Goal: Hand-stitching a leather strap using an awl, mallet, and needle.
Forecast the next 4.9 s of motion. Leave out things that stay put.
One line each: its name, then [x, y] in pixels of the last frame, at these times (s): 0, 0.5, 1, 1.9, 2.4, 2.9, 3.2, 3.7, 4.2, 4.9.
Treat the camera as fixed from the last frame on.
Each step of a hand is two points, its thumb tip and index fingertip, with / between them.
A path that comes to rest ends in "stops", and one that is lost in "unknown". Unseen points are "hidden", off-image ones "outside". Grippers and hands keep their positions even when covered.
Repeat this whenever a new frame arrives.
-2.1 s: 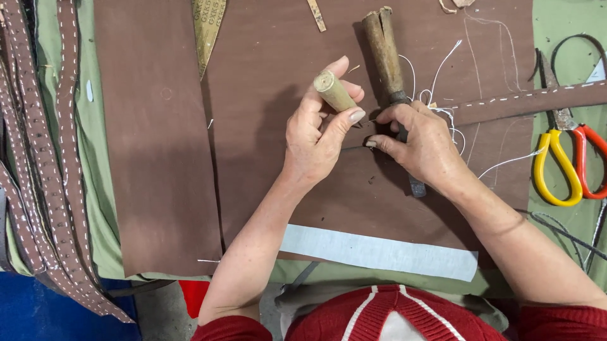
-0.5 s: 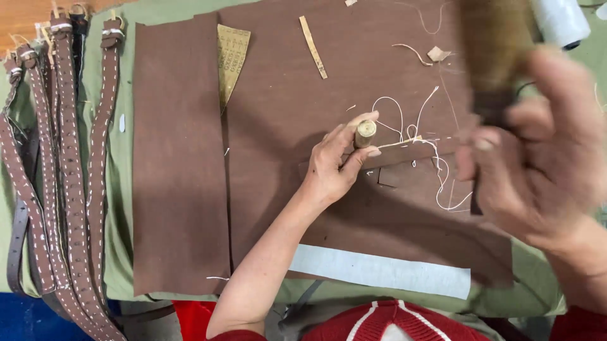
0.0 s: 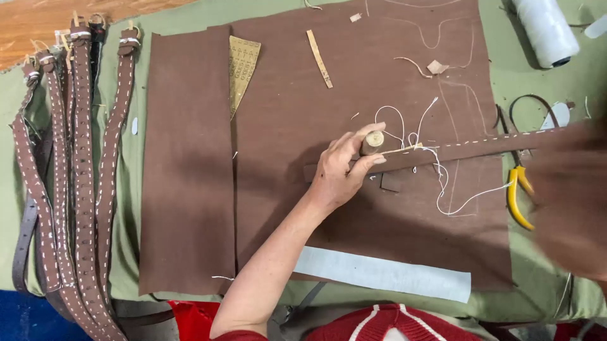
wooden-handled awl: [373, 143] [372, 144] [372, 145] [349, 129] [355, 134] [344, 137] [347, 127] [342, 125] [329, 127] [335, 130]
chisel with split wooden handle: [424, 133] [387, 149] [395, 125] [392, 132] stops
left hand: [379, 157]/[380, 132] [377, 156]/[381, 131] [376, 158]/[378, 127] [367, 143]/[348, 124] [371, 147]/[360, 121] [368, 146]/[353, 119] [362, 141]/[350, 111] [353, 137]/[339, 104] [350, 133]/[333, 112] [357, 137]/[341, 114]

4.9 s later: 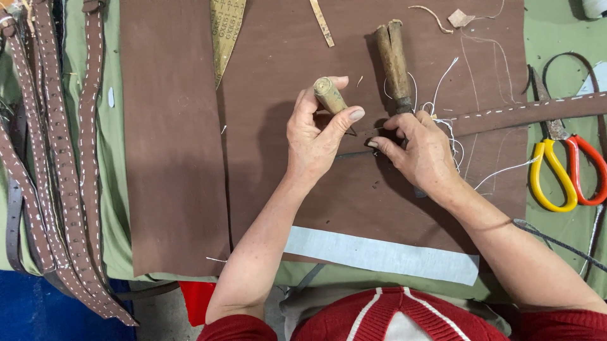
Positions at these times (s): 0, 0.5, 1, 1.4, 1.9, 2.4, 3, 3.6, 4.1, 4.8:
wooden-handled awl: [333, 100] [342, 103] [355, 105] [357, 110] [362, 114] [371, 114] [341, 104] [351, 114] [344, 103] [320, 101]
chisel with split wooden handle: [401, 99] [399, 97] [421, 48] outside [407, 99] [404, 88] [396, 101] stops
partly stitched brown leather strap: [469, 123] [471, 121] [421, 133] [467, 129] [423, 141] [476, 131] [469, 125] stops
left hand: [359, 109]/[340, 81] [370, 114]/[353, 86] [375, 118]/[365, 108] [377, 123]/[366, 116] [378, 128]/[375, 111] [375, 132]/[376, 97] [370, 126]/[341, 108] [378, 130]/[365, 107] [362, 119]/[348, 84] [344, 109]/[331, 87]
right hand: [377, 139]/[387, 125] [381, 132]/[390, 106] [477, 109]/[482, 73] [563, 125]/[562, 144] [504, 181]/[487, 95] [409, 131]/[396, 110] [379, 145]/[384, 126] stops

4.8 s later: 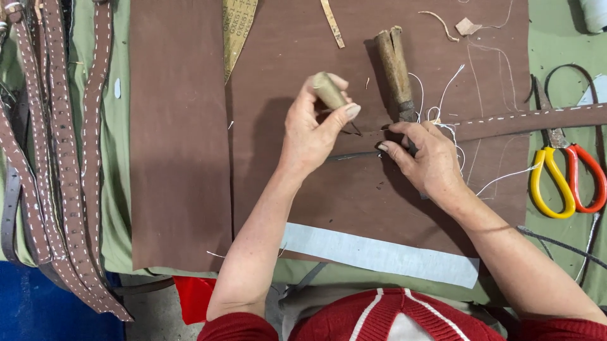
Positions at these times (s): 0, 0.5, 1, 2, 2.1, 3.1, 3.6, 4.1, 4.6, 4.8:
wooden-handled awl: [333, 97] [323, 95] [328, 99] [351, 109] [358, 108] [357, 109] [362, 94] [355, 115] [359, 108] [351, 105]
chisel with split wooden handle: [404, 101] [405, 101] [405, 102] [406, 101] [404, 98] [439, 51] [388, 123] [396, 110] [417, 92] [451, 30]
partly stitched brown leather strap: [472, 128] [471, 128] [471, 129] [471, 127] [472, 126] [434, 139] [503, 127] [409, 140] [423, 137] [460, 132]
left hand: [357, 106]/[345, 83] [352, 103]/[335, 89] [359, 106]/[341, 90] [375, 120]/[367, 102] [381, 121]/[371, 103] [376, 118]/[357, 118] [374, 118]/[364, 108] [380, 119]/[354, 124] [380, 121]/[356, 121] [376, 120]/[364, 109]
right hand: [386, 145]/[392, 128] [386, 145]/[392, 128] [387, 145]/[393, 129] [388, 141]/[393, 124] [393, 135]/[396, 110] [516, 129]/[523, 105] [451, 152]/[411, 107] [443, 144]/[421, 84] [447, 140]/[442, 81] [468, 67]/[477, 21]

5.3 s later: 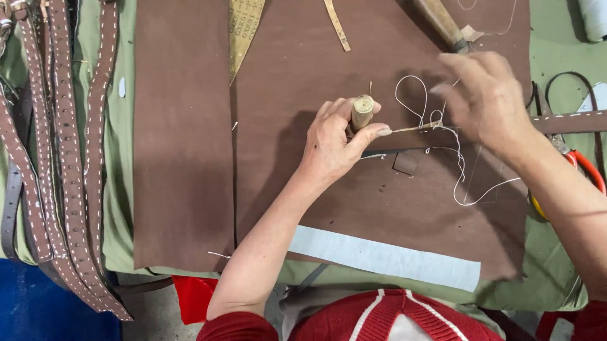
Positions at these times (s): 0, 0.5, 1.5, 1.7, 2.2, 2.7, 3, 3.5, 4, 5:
wooden-handled awl: [362, 113] [393, 149] [408, 179] [415, 178] [411, 176] [411, 176] [410, 176] [410, 177] [423, 134] [389, 86]
partly stitched brown leather strap: [453, 136] [474, 132] [469, 131] [468, 132] [472, 133] [471, 133] [472, 132] [471, 132] [476, 133] [477, 131]
left hand: [385, 129]/[375, 115] [348, 145]/[352, 128] [351, 152]/[350, 136] [351, 153]/[349, 141] [353, 159]/[349, 145] [355, 161]/[348, 145] [354, 162]/[348, 149] [355, 164]/[350, 152] [357, 161]/[354, 151] [375, 128]/[375, 114]
right hand: [439, 90]/[444, 58] [401, 164]/[396, 147] [419, 183]/[403, 173] [423, 193]/[416, 173] [417, 190]/[412, 169] [414, 190]/[412, 168] [412, 190]/[411, 169] [413, 191]/[410, 168] [410, 162]/[397, 150] [380, 116]/[377, 111]

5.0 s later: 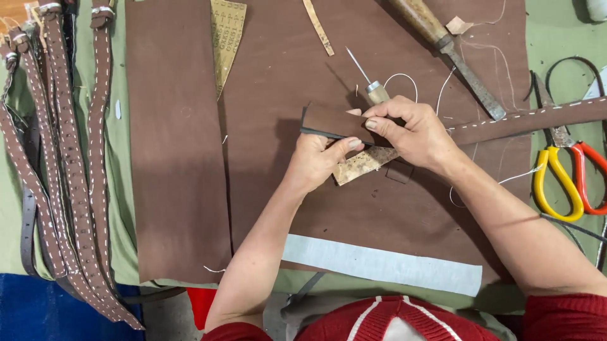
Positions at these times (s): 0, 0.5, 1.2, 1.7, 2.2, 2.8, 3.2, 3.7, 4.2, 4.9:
wooden-handled awl: [376, 91] [379, 97] [380, 99] [372, 107] [364, 117] [420, 96] [408, 119] [400, 110] [393, 114] [386, 121]
partly stitched brown leather strap: [469, 133] [470, 135] [468, 135] [465, 136] [463, 136] [414, 150] [410, 151] [461, 137] stops
left hand: [363, 135]/[363, 121] [360, 145]/[355, 106] [360, 139]/[356, 109] [351, 152]/[353, 128] [343, 166]/[341, 155] [340, 168]/[331, 162] [338, 167]/[330, 161] [338, 174]/[333, 160] stops
right hand: [368, 122]/[365, 117] [369, 128]/[363, 116] [366, 129]/[361, 120] [371, 139]/[366, 137] [361, 151]/[359, 146] [401, 109]/[402, 84] [395, 117]/[394, 115] [381, 113]/[381, 123] [375, 119]/[377, 129] [361, 136]/[364, 121]

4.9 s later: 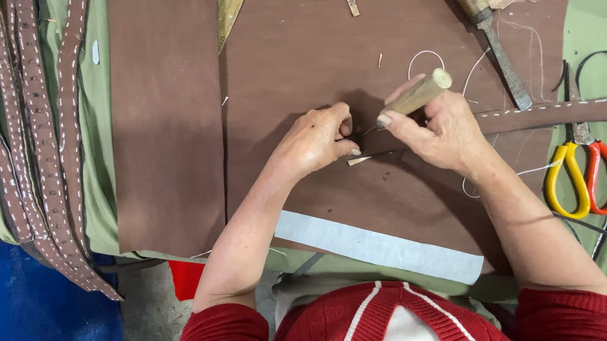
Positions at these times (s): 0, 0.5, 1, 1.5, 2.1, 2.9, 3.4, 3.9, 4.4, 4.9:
wooden-handled awl: [414, 98] [389, 109] [376, 105] [374, 107] [377, 112] [378, 111] [372, 109] [409, 127] [417, 164] [423, 176]
chisel with split wooden handle: [483, 19] [483, 19] [483, 19] [477, 6] outside outside [495, 14] [513, 9] stops
partly stitched brown leather strap: [489, 122] [493, 125] [479, 135] [488, 135] [496, 134] [497, 130] [503, 130] [522, 124] [494, 126] [489, 128]
left hand: [350, 153]/[346, 135] [366, 167]/[369, 98] [391, 129]/[390, 101] [388, 127]/[385, 110] [392, 131]/[389, 120] [391, 131]/[386, 120] [389, 130]/[381, 118] [393, 144]/[387, 136] [372, 155]/[373, 127] [375, 151]/[366, 132]
right hand: [385, 112]/[388, 96] [367, 134]/[371, 111] [410, 83]/[425, 53] [469, 20]/outside outside [584, 86]/outside [476, 33]/outside [387, 163]/[385, 130] [423, 174]/[411, 154] [434, 183]/[414, 168]

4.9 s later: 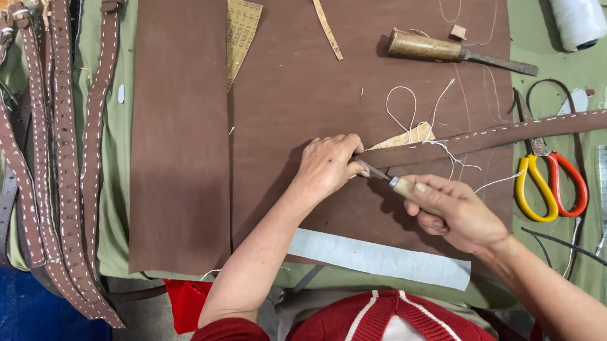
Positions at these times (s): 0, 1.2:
wooden-handled awl: [406, 189] [521, 90]
partly stitched brown leather strap: [457, 145] [449, 125]
left hand: [363, 170]/[354, 154] [352, 152]/[346, 144]
right hand: [416, 193]/[398, 182] [509, 115]/[532, 111]

